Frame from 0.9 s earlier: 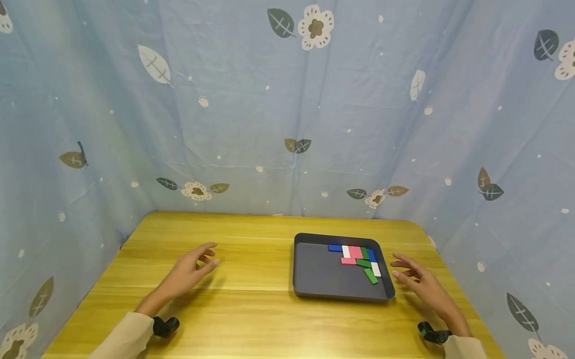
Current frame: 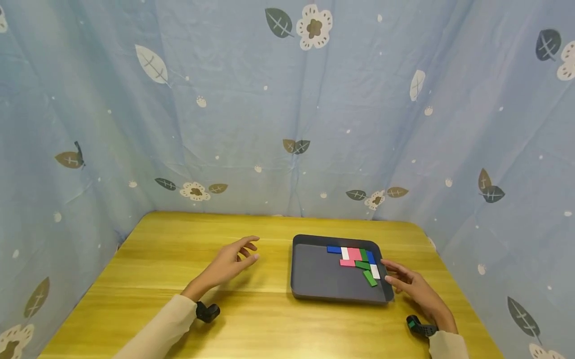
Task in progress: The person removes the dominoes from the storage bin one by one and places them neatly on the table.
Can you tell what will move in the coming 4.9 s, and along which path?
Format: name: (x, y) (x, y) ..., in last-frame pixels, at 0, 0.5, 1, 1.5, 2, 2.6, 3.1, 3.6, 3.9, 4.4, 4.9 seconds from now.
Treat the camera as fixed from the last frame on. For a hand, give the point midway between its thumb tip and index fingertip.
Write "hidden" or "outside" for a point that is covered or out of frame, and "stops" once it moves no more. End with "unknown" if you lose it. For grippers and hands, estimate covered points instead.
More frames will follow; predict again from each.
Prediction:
blue domino: (333, 250) (333, 250) (333, 250) (333, 250) (337, 251) (334, 255) (335, 260) (336, 261) (337, 260) (333, 252) (322, 244)
left hand: (257, 248) (286, 246) (313, 244) (329, 244) (334, 247) (332, 255) (334, 260) (333, 261) (333, 261) (331, 253) (320, 247)

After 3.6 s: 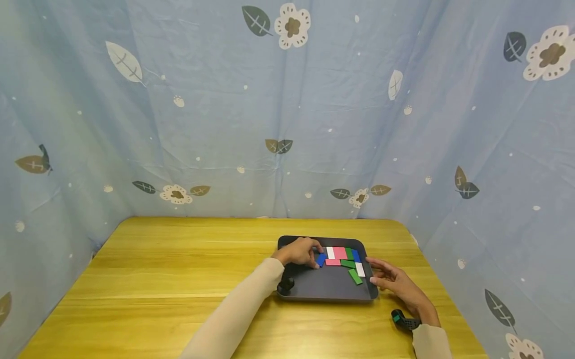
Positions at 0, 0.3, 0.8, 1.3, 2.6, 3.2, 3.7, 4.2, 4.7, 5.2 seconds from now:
blue domino: (321, 260) (322, 259) (318, 252) (307, 244) (235, 246) (206, 250) (187, 253) (179, 255) stops
left hand: (319, 261) (319, 261) (316, 253) (304, 247) (233, 248) (202, 253) (183, 254) (176, 256) stops

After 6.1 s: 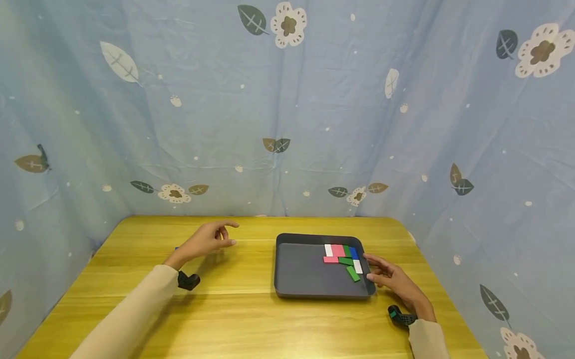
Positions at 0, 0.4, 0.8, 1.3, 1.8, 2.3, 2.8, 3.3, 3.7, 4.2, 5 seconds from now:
pink domino: (331, 259) (331, 259) (331, 259) (331, 259) (331, 259) (331, 259) (331, 259) (335, 268) (335, 269) (335, 273) (329, 259)
left hand: (234, 235) (265, 235) (294, 237) (316, 241) (323, 247) (324, 255) (325, 262) (326, 271) (333, 270) (332, 274) (326, 260)

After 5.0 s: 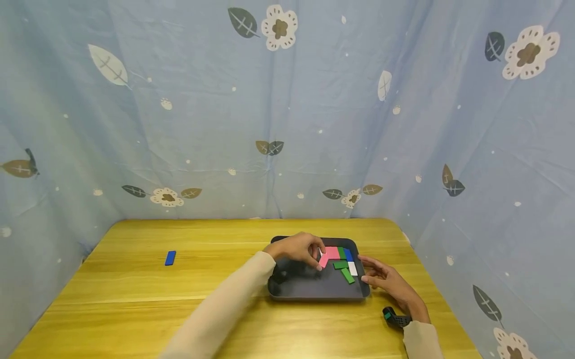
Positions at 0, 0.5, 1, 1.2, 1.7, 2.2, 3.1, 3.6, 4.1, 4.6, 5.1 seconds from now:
pink domino: (323, 261) (307, 247) (284, 241) (275, 241) (251, 241) (229, 243) (201, 247) (189, 252) (185, 254) stops
left hand: (320, 263) (304, 250) (281, 243) (273, 243) (248, 244) (226, 245) (198, 249) (187, 252) (183, 255) (182, 257) (185, 252)

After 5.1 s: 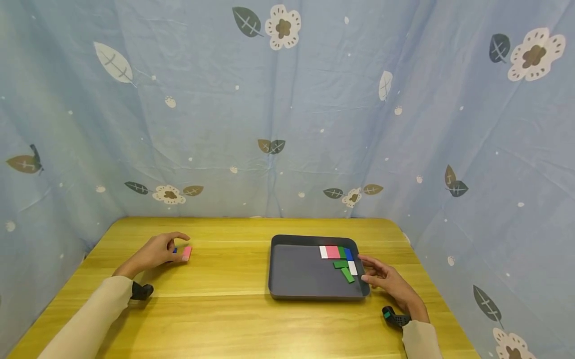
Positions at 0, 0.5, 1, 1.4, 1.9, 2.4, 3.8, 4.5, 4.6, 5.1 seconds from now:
left hand: (186, 249) (212, 235) (247, 233) (275, 233) (297, 234) (314, 234) (324, 252) (321, 257) stops

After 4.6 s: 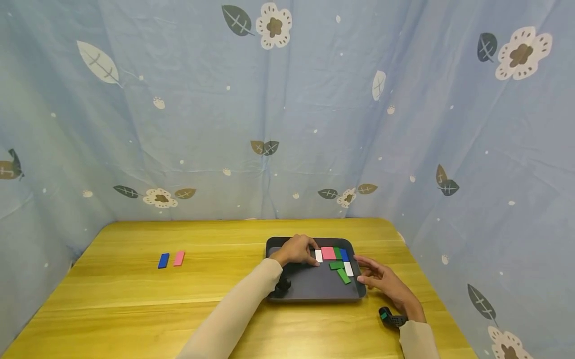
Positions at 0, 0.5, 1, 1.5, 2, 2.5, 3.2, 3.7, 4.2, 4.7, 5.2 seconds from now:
white domino: (319, 255) (316, 256) (313, 248) (302, 243) (285, 238) (267, 239) (244, 239) (227, 241) (214, 247) (201, 251) (194, 253)
left hand: (317, 258) (315, 258) (311, 251) (301, 246) (284, 241) (266, 241) (242, 242) (225, 244) (211, 248) (198, 252) (193, 254)

